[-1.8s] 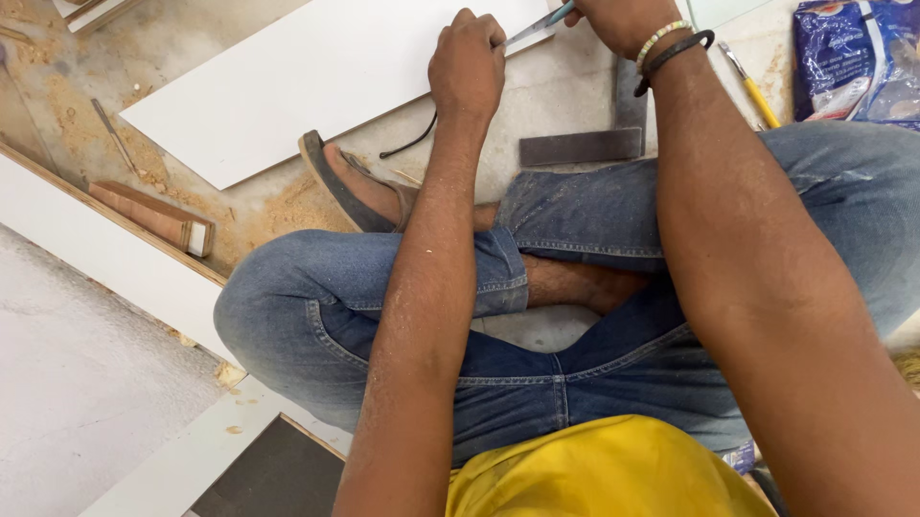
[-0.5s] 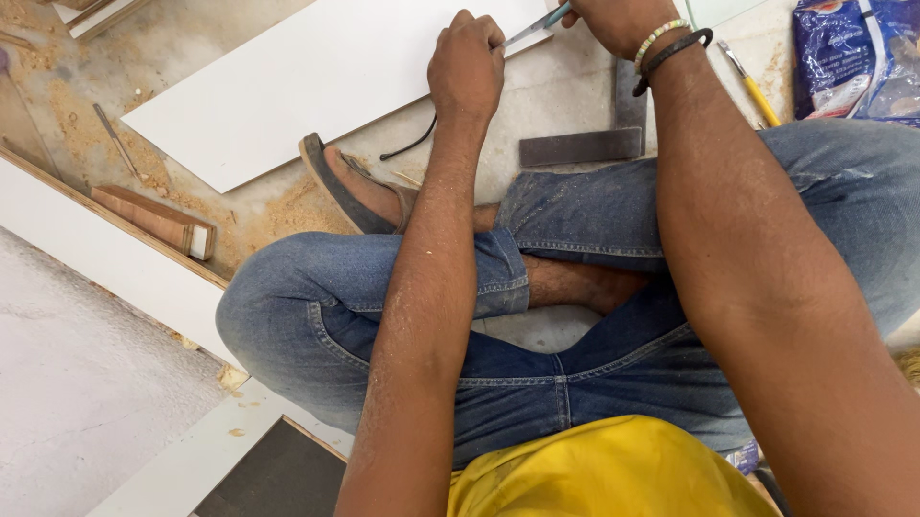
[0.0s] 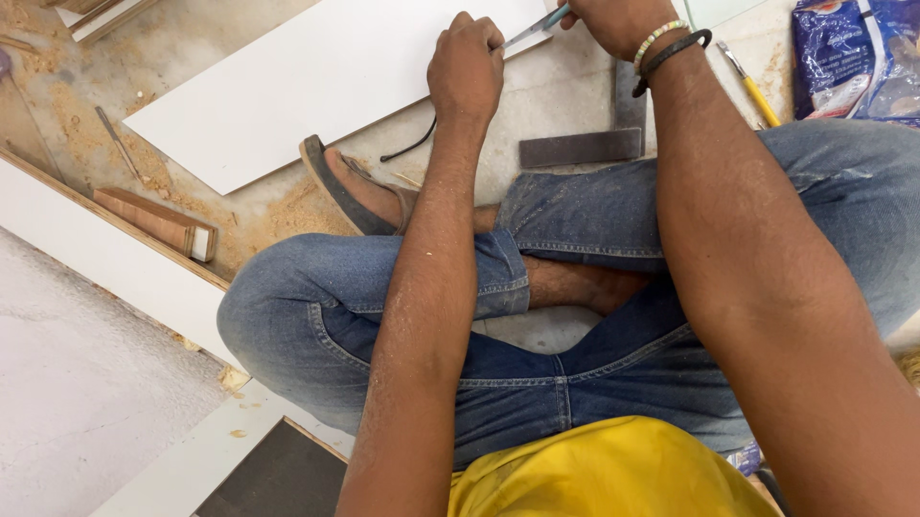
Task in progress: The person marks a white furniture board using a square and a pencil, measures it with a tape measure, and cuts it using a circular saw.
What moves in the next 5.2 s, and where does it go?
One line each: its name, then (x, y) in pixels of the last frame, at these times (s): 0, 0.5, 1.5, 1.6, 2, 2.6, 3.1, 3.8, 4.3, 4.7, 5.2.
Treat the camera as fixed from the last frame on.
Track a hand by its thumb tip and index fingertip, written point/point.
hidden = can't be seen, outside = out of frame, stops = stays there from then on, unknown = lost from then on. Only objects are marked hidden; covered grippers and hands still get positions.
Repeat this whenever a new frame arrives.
light blue pencil: (553, 20) (554, 19) outside outside (591, 2) (571, 6) (558, 17) outside outside outside outside
dark metal try square: (628, 126) (628, 126) (632, 112) (631, 107) (608, 97) (547, 24) (540, 27) (536, 16) (529, 13) (535, 13) (538, 8)
blue tape measure: (492, 56) (490, 55) (507, 178) (484, 162) stops
left hand: (501, 49)/(497, 52) (500, 48)/(495, 49) (563, 128)/(524, 113) (574, 156)/(541, 130) (573, 161)/(573, 129) (536, 112)/(526, 69) (518, 106)/(510, 64) (508, 96)/(505, 54) (501, 94)/(493, 50) (504, 91)/(495, 46) (535, 81)/outside

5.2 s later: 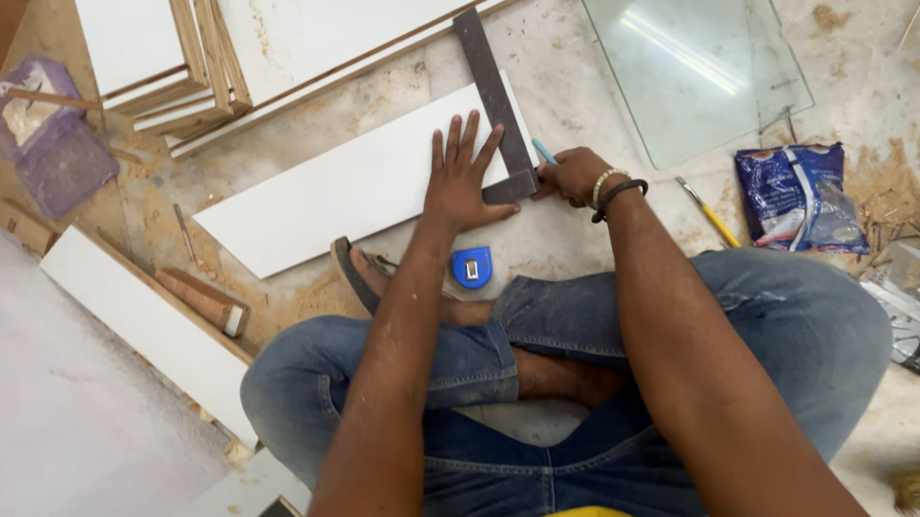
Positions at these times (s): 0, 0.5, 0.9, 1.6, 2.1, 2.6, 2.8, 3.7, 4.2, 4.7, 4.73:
left hand: (518, 213)/(501, 123) (505, 215)/(496, 129) (504, 216)/(494, 130) (517, 208)/(514, 167) (516, 214)/(507, 178) (515, 217)/(507, 181) (515, 216)/(506, 180) (513, 215)/(504, 159) (501, 124)/(459, 98) (488, 94)/(471, 100) (488, 94)/(470, 99)

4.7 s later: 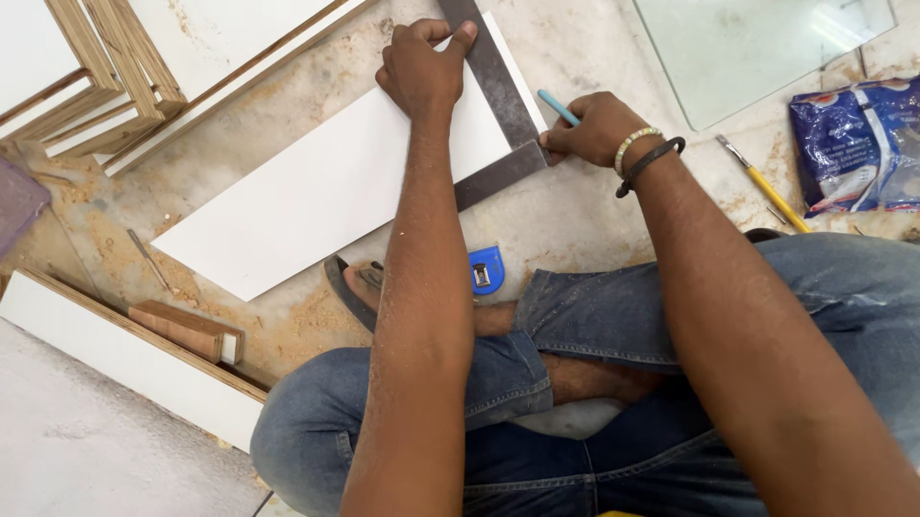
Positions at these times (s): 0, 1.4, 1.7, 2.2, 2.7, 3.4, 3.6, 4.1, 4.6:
light blue pencil: (559, 109) (540, 61) (536, 64) (535, 73) (562, 116) (557, 106) (562, 102) (528, 71) (574, 156)
dark metal try square: (522, 135) (519, 145) (521, 144) (530, 157) (525, 151) stops
left hand: (472, 29)/(450, 37) (469, 45)/(455, 55) (469, 43)/(455, 53) (480, 58)/(465, 71) (472, 57)/(447, 64) (474, 56)/(448, 66) (477, 58)/(452, 62) (476, 51)/(459, 59) (478, 49)/(460, 56)
right hand: (545, 142)/(563, 145) (541, 66)/(529, 41) (535, 69)/(520, 49) (534, 76)/(519, 64) (556, 117)/(546, 119) (545, 115)/(544, 119) (551, 115)/(553, 121) (524, 75)/(510, 55) (570, 150)/(590, 160)

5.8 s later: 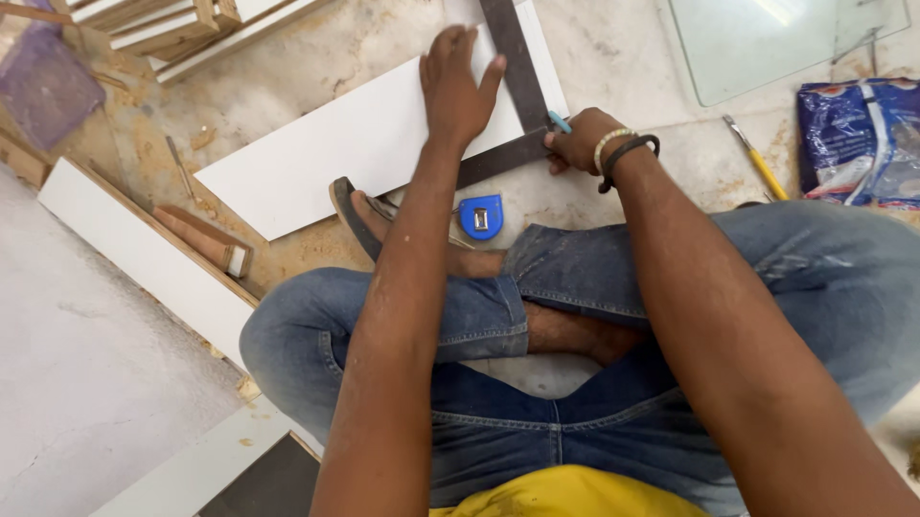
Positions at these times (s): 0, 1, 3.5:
dark metal try square: (535, 122) (538, 118) (593, 153)
left hand: (502, 61)/(475, 30) (499, 210)/(469, 183) (519, 97)/(509, 111)

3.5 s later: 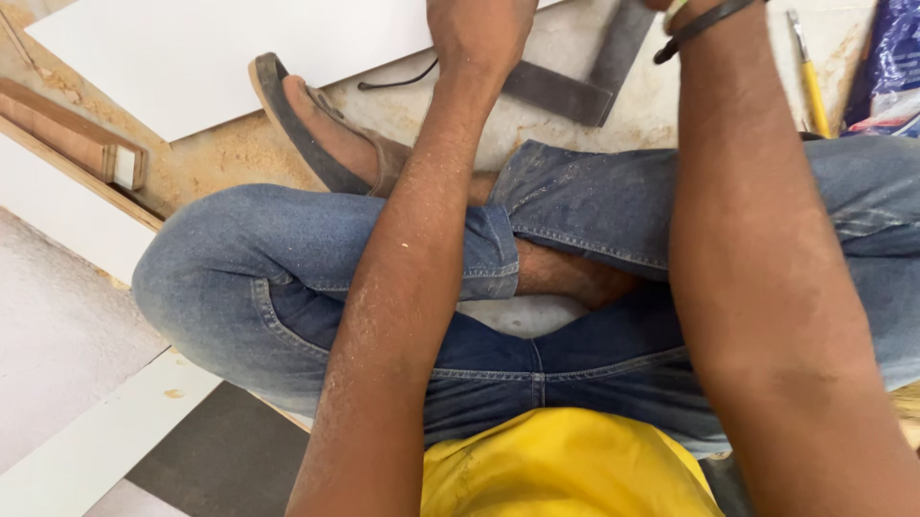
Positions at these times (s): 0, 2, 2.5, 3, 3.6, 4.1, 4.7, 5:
left hand: outside/(508, 3) outside/(519, 11) outside outside stops

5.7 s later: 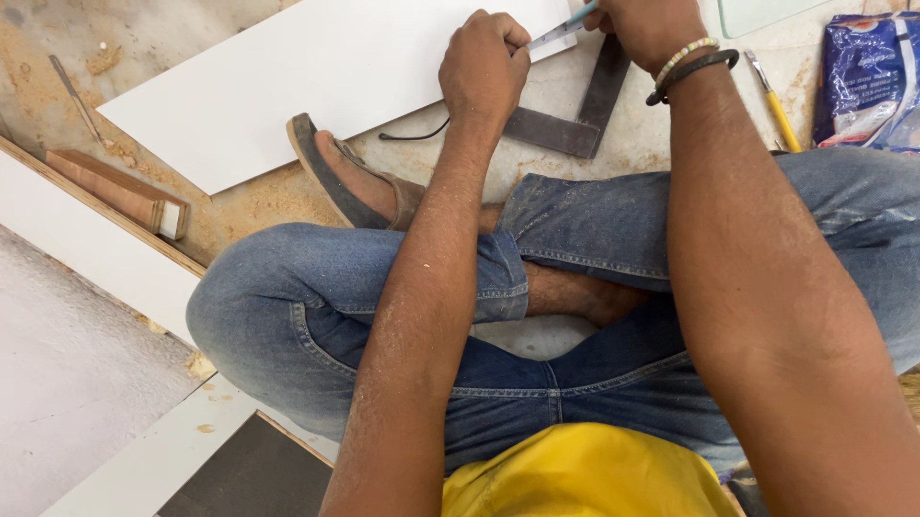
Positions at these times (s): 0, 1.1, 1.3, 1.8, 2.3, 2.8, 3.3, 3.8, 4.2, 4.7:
light blue pencil: (578, 16) (568, 24) (566, 25) (567, 27) (564, 28) (567, 27) (568, 25) (576, 18) outside outside
right hand: (599, 12)/(599, 14) outside/(587, 6) (590, 3)/(584, 11) (586, 1)/(584, 14) (584, 1)/(583, 18) (587, 6)/(585, 22) (589, 5)/(588, 25) outside/(592, 16) outside outside

